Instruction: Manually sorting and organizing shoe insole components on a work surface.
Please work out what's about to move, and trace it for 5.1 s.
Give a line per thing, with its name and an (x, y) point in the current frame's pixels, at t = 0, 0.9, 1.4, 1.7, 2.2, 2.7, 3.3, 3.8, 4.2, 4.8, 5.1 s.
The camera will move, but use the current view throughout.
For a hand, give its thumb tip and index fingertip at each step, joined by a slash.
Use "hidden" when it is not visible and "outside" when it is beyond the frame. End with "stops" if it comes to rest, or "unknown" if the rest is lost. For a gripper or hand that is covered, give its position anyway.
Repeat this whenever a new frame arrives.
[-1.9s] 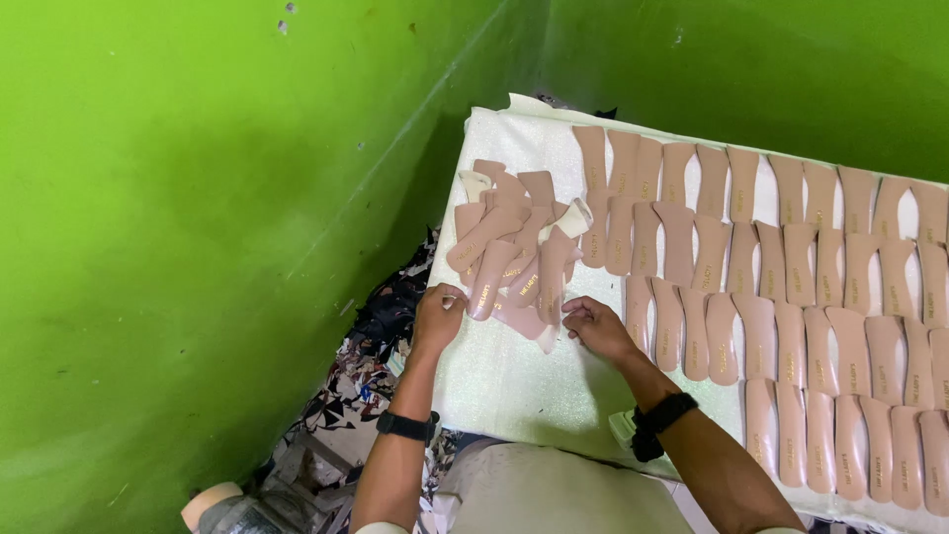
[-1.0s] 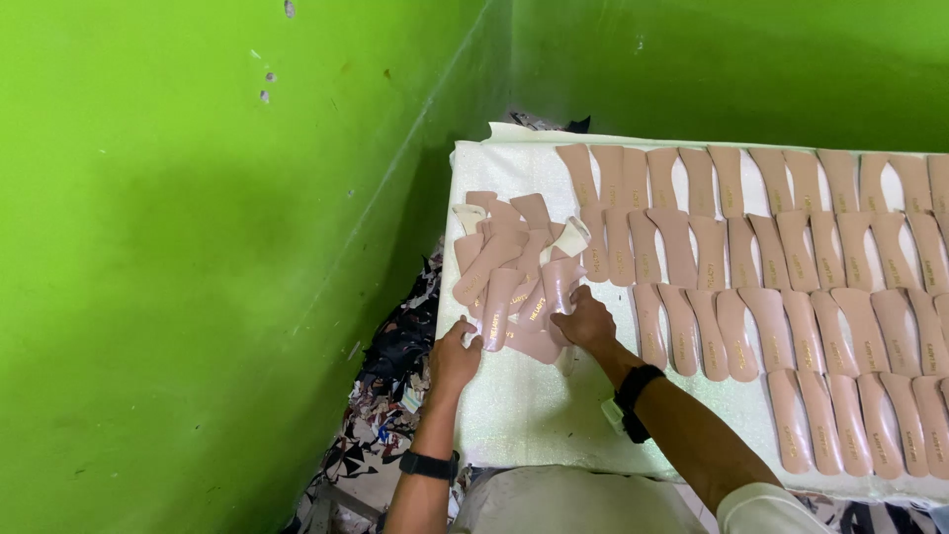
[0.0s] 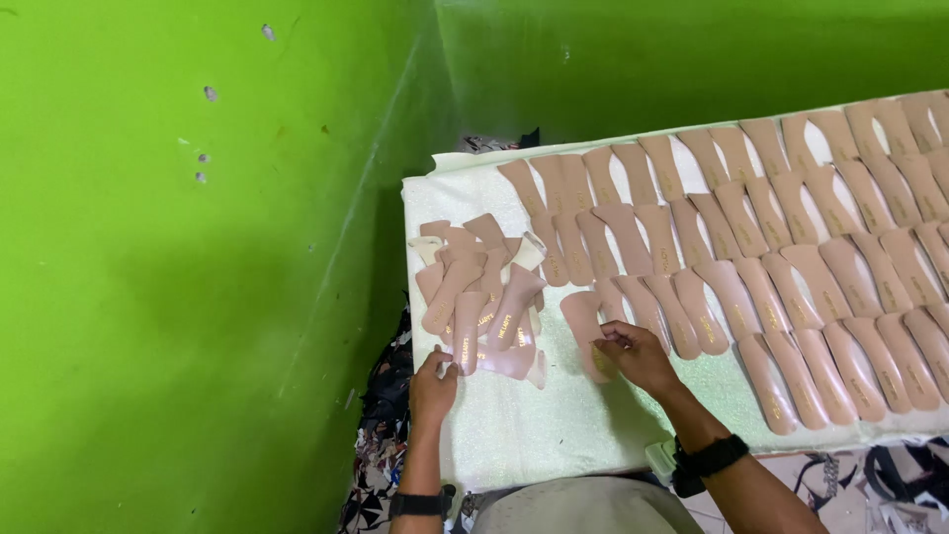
tan insole piece with gold logo: (589, 335) (667, 397) (729, 398) (743, 404) (742, 399) (748, 386) stops
left hand: (454, 366)/(449, 358) (639, 378)/(630, 359) (707, 371)/(702, 371) (733, 371)/(726, 376) (745, 364)/(731, 355) (746, 385)/(738, 380) (736, 378)/(725, 382) (741, 377)/(730, 383) stops
right hand: (597, 344)/(598, 340) (676, 399)/(668, 394) (751, 427)/(744, 425) (763, 429)/(761, 431) (766, 441)/(767, 440) (775, 438)/(780, 446) (782, 432)/(784, 444) (783, 435)/(781, 448) (776, 434)/(777, 449) (777, 432)/(782, 446) (778, 434)/(783, 454)

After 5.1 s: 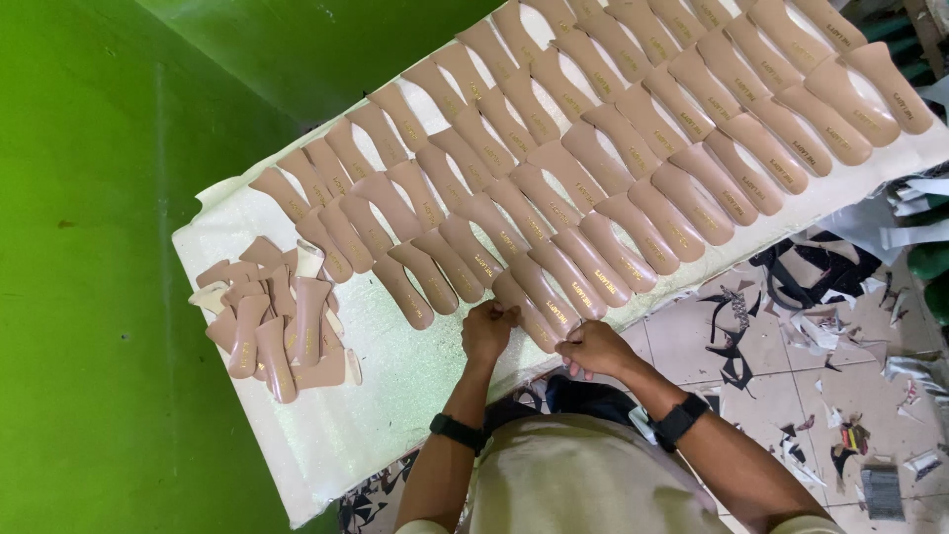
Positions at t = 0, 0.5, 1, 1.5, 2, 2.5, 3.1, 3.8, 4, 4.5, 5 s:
tan insole piece with gold logo: (528, 313) (525, 312) (525, 311) (500, 308) stops
left hand: (517, 309)/(510, 315) (508, 306)/(501, 312) (508, 305)/(503, 312) (376, 353)/(381, 347) (273, 446)/(278, 440) (255, 452)/(256, 448) (263, 440)/(265, 449) (265, 428)/(268, 446) (267, 424)/(268, 444) stops
right hand: (558, 348)/(571, 363) (560, 350)/(572, 364) (567, 348)/(575, 356) (488, 332)/(494, 337) (369, 347)/(373, 351) (273, 324)/(279, 323) (265, 319)/(259, 289) (242, 282)/(248, 279) (261, 263)/(251, 245) (301, 258)/(287, 236) (259, 252)/(262, 246)

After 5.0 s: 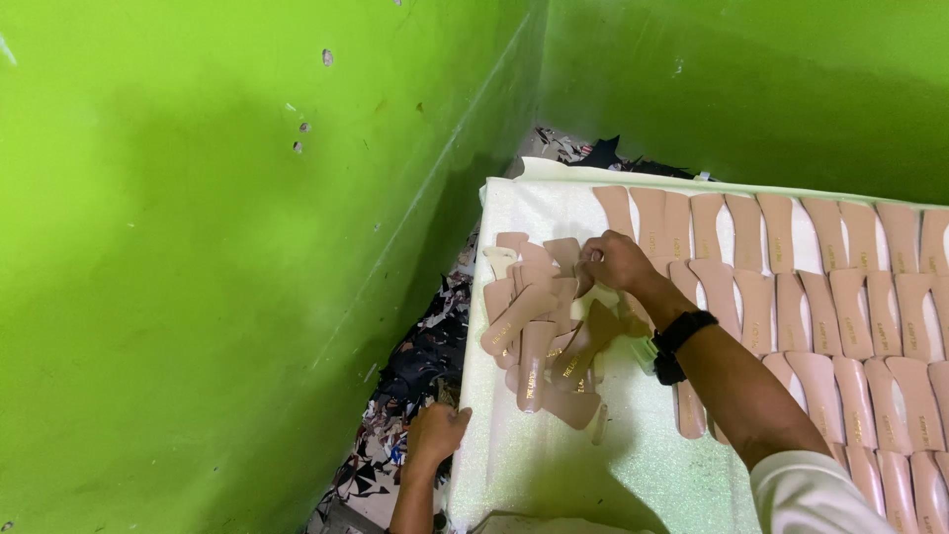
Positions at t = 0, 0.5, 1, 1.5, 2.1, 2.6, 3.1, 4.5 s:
tan insole piece with gold logo: (566, 261) (594, 266) (589, 383) (640, 466) (722, 503) (760, 518) (772, 522) outside
tan insole piece with gold logo: hidden (569, 237) (555, 254) stops
left hand: (470, 411)/(459, 434) (472, 418)/(461, 443) (509, 403)/(510, 397) (641, 443)/(626, 449) (716, 479)/(712, 472) (736, 480)/(728, 473) (745, 487)/(731, 480) (745, 483)/(726, 477)
right hand: (586, 267)/(588, 263) (612, 257)/(617, 245) (611, 333)/(605, 330) (653, 437)/(649, 413) outside outside outside outside

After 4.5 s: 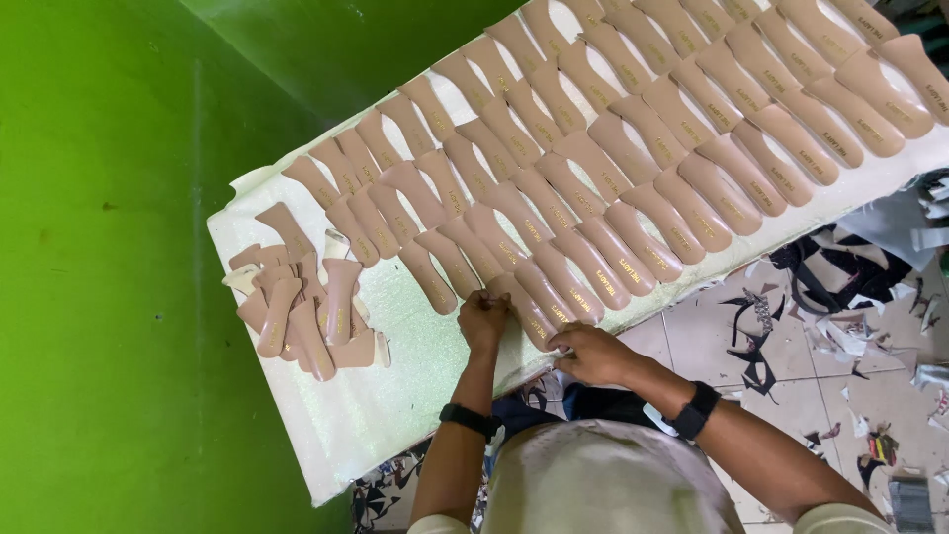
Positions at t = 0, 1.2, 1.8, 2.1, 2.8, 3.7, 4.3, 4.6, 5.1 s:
tan insole piece with gold logo: (526, 313) (527, 315) (526, 315) (516, 296) stops
tan insole piece with gold logo: (338, 301) (338, 301) (338, 301) (338, 301) (338, 301) (333, 307) (308, 319) (303, 331) (361, 363)
left hand: (505, 295)/(495, 301) (499, 296)/(499, 302) (498, 297)/(495, 303) (463, 318)/(465, 316) (286, 408)/(290, 402) (271, 415)/(278, 410) (280, 389)/(284, 383) (291, 372)/(289, 358) (369, 346)/(375, 337)
right hand: (559, 366)/(550, 349) (560, 370)/(549, 353) (556, 367)/(547, 348) (532, 352)/(526, 335) (348, 290)/(347, 288) (346, 298)/(338, 262) (326, 304)/(326, 294) (323, 319)/(317, 310) (359, 337)/(359, 328)

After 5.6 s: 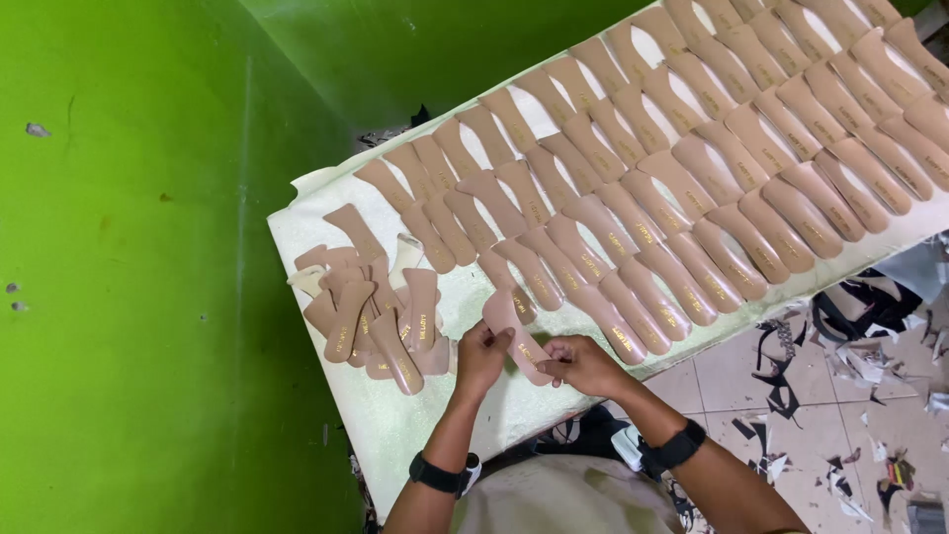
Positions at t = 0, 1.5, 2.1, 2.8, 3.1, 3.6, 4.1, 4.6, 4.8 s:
tan insole piece with gold logo: (517, 338) (576, 328) (584, 335) (583, 335) (582, 337) (590, 338) (581, 332) stops
left hand: (510, 331)/(512, 326) (573, 322)/(566, 320) (577, 322)/(565, 323) (566, 321)/(558, 318) (565, 322)/(557, 318) (572, 322)/(557, 320) (483, 355)/(476, 355) (395, 367)/(372, 365) (401, 360)/(372, 355)
right hand: (539, 366)/(542, 369) (613, 369)/(609, 354) (619, 364)/(620, 366) (623, 368)/(629, 374) (628, 366)/(631, 370) (633, 354)/(640, 361) (592, 332)/(586, 332) (486, 345)/(489, 349) (464, 347)/(467, 351)

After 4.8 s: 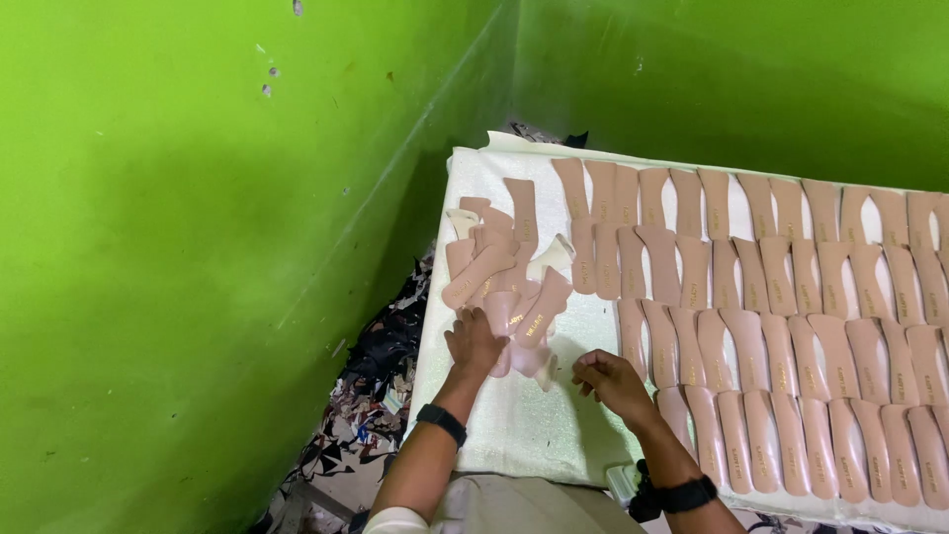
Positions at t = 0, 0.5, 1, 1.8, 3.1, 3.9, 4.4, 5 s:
tan insole piece with gold logo: (500, 331) (502, 328) (542, 363) (635, 412) (645, 426) stops
left hand: (506, 340)/(481, 319) (504, 333)/(489, 337) (557, 337)/(556, 335) (646, 401)/(645, 390) (647, 407)/(634, 404) (657, 412)/(640, 406) (649, 401)/(639, 394) (637, 398)/(635, 395)
right hand: (578, 369)/(576, 374) (539, 357)/(537, 353) (557, 401)/(560, 406) (665, 462)/(665, 462) (689, 494)/(689, 482) (690, 495)/(689, 485) (688, 493)/(687, 483) (683, 489)/(683, 481)

